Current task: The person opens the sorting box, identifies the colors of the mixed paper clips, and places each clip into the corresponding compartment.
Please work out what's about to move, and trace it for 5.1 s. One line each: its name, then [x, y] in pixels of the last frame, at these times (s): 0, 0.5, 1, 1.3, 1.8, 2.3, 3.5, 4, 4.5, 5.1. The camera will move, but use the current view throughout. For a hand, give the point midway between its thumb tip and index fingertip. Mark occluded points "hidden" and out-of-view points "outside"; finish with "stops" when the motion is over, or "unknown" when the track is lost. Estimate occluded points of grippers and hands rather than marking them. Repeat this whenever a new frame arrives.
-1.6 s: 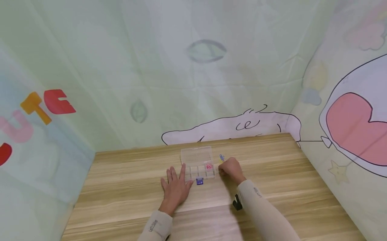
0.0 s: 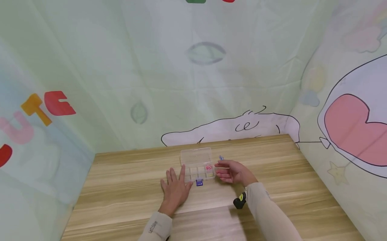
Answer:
yellow paper clip: hidden [222, 165] [222, 165] [222, 165] [223, 166] [214, 165] [209, 171] [210, 175] stops
right hand: [210, 163] [222, 162] [216, 165] [215, 166] [216, 164] [207, 165] [203, 166] [217, 164] [216, 166] [214, 168]

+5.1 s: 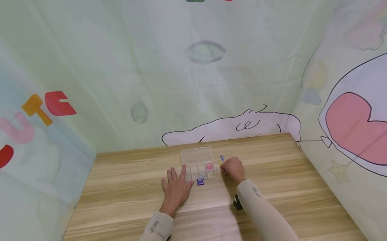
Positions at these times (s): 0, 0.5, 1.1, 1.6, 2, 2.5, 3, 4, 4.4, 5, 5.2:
yellow paper clip: [221, 164] [221, 166] [213, 170] [212, 173] [211, 174] [211, 174] [211, 174] [211, 174] [211, 174] hidden hidden
yellow paper clip: [223, 162] [223, 162] [223, 162] [223, 162] [223, 162] [223, 162] [223, 162] [222, 163] [221, 161] [214, 163] [209, 169]
right hand: [215, 168] [213, 167] [206, 169] [205, 170] [206, 170] [209, 164] [215, 162] [214, 165] [214, 161] [206, 163] [203, 166]

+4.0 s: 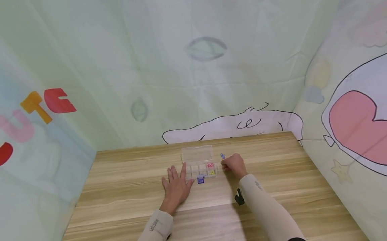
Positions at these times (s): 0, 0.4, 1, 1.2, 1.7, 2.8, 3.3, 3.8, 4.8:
yellow paper clip: [223, 161] [222, 159] [214, 162] [210, 167] [210, 170] stops
right hand: [215, 163] [215, 159] [207, 161] [204, 164] [203, 166] [213, 156] [218, 157] [216, 161] [218, 161]

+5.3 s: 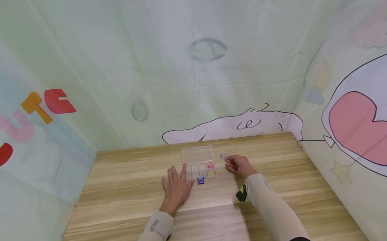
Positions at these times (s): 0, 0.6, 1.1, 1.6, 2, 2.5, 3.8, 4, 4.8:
blue paper clip: [225, 157] [219, 159] [209, 165] [206, 168] [205, 174] stops
right hand: [218, 158] [213, 159] [202, 165] [200, 168] [200, 168] [200, 166] [215, 156] stops

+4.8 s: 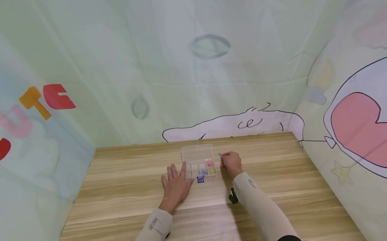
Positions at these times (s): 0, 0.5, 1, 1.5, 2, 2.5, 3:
blue paper clip: [221, 155] [220, 156] [220, 158] [220, 160] [223, 159] [216, 158] [205, 168]
right hand: [214, 156] [215, 159] [212, 157] [215, 162] [216, 157] [209, 158] [199, 166]

